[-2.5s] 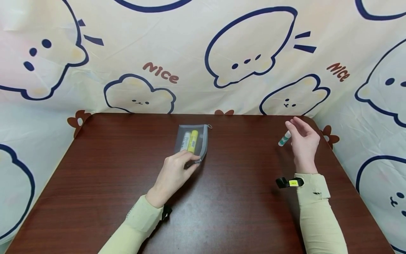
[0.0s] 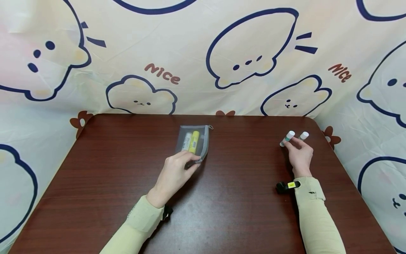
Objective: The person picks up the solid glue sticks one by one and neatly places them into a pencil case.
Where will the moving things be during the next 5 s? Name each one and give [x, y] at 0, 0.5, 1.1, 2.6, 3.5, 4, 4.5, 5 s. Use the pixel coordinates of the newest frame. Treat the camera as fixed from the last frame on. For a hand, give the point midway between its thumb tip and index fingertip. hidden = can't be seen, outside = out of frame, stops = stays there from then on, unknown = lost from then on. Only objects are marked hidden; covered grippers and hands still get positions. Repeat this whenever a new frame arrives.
white and green glue stick: [287, 138] [288, 138] [286, 136] [273, 125] [258, 125] [249, 126] [240, 128] [232, 130]
right hand: [284, 137] [283, 137] [282, 135] [269, 124] [253, 124] [245, 125] [235, 128] [228, 129]

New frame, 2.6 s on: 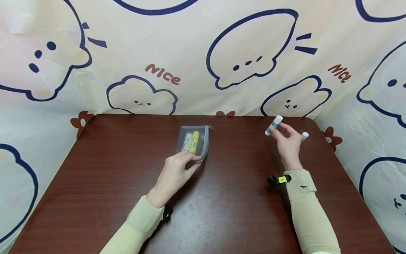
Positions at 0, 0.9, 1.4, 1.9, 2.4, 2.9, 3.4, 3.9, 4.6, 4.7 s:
white and green glue stick: [273, 126] [258, 125] [249, 126] [240, 128] [233, 130] [227, 130] [221, 133] [216, 137] [212, 141] [211, 141]
right hand: [269, 124] [253, 124] [245, 125] [235, 128] [229, 129] [223, 129] [217, 132] [213, 135] [209, 138] [208, 138]

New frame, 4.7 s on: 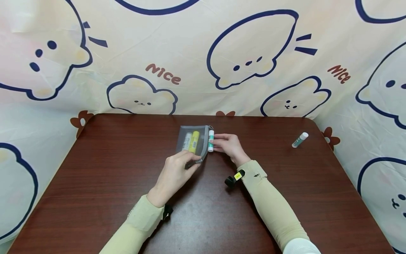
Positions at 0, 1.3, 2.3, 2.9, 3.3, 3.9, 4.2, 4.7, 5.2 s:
white and green glue stick: [211, 141] [200, 143] stops
right hand: [208, 138] [208, 137] [214, 130] [223, 126] [230, 124] [243, 120] [251, 119] [264, 119] [276, 120]

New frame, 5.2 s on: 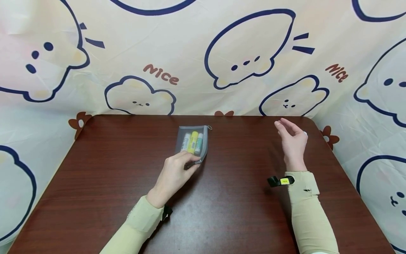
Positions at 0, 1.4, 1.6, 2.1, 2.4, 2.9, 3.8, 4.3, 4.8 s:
white and green glue stick: [298, 139] [298, 139] [298, 139] [298, 139] [299, 139] [299, 139] [297, 137] [293, 135] [285, 131]
right hand: [274, 120] [306, 123] [307, 124] [300, 132] [297, 135] [295, 137] [293, 134] [289, 132] [281, 129]

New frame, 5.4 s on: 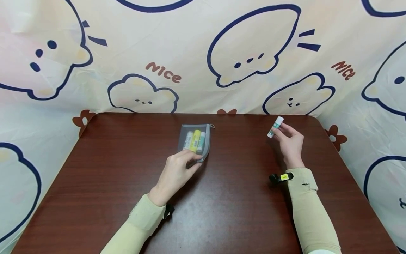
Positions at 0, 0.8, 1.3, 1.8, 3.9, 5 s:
white and green glue stick: [275, 127] [259, 126] [250, 126] [241, 128] [212, 139] [204, 140]
right hand: [271, 125] [256, 124] [247, 125] [237, 126] [209, 136] [210, 134]

